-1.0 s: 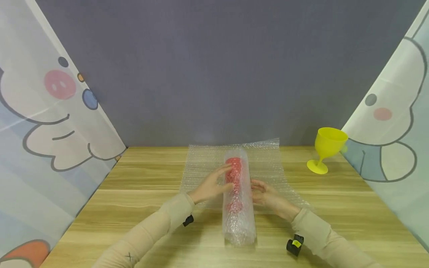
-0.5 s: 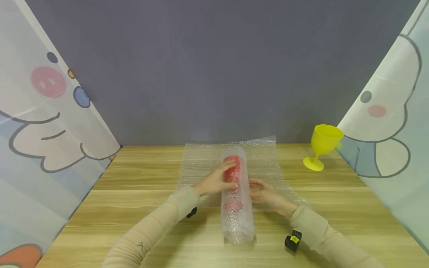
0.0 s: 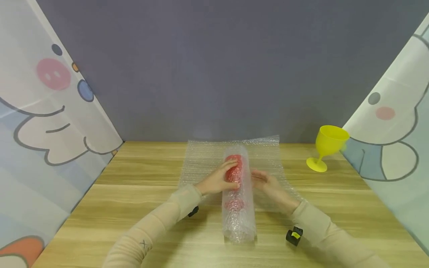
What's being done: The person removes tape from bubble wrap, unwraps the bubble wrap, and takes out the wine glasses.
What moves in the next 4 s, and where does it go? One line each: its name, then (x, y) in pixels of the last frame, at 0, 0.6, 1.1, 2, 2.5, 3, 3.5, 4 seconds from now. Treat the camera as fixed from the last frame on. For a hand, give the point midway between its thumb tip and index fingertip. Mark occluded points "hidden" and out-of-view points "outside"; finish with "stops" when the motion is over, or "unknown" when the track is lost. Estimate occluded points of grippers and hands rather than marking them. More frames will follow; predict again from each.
right hand: (251, 178) (242, 175) (240, 176) (240, 181) (242, 181) (242, 187) stops

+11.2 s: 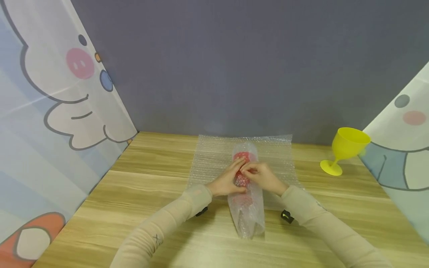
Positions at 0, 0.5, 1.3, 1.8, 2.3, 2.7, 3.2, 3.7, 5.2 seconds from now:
clear bubble wrap sheet: (246, 192) (247, 192) (247, 192) (249, 193) (252, 193) stops
right hand: (242, 175) (246, 172) (255, 169) (265, 173) (277, 178) (284, 182) (287, 183) (292, 183) (265, 195)

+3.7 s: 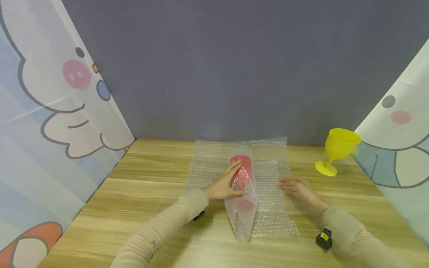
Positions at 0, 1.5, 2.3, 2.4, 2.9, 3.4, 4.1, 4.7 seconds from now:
clear bubble wrap sheet: (253, 195) (251, 195) (248, 196) (248, 195) (245, 197) stops
red plastic wine glass: hidden (240, 177) (235, 177) (234, 177) (230, 177) (228, 176) (223, 177) (225, 177)
right hand: (288, 184) (262, 196) (261, 199) stops

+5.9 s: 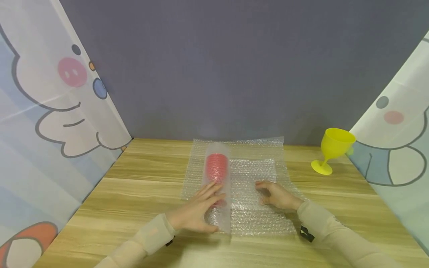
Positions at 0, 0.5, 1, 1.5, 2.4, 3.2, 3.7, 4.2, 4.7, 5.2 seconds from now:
clear bubble wrap sheet: (237, 194) (235, 193) (234, 193) (233, 193) (229, 193) (225, 193) (224, 193) stops
left hand: (222, 216) (207, 212) (199, 209) (190, 207) (175, 206) (162, 204) (156, 206) (164, 204) (163, 209) (162, 210)

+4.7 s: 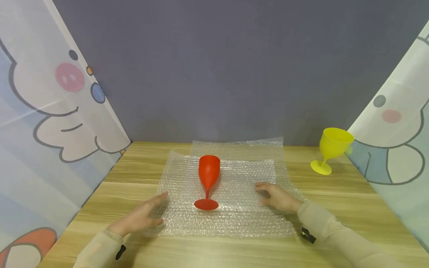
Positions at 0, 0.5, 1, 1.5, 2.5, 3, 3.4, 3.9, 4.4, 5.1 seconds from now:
left hand: (162, 212) (162, 213) (163, 211) (179, 197) (185, 195) stops
right hand: (258, 200) (257, 200) (258, 200) (258, 200) (258, 198) (237, 179) (222, 174) (209, 177) (204, 179) (205, 175)

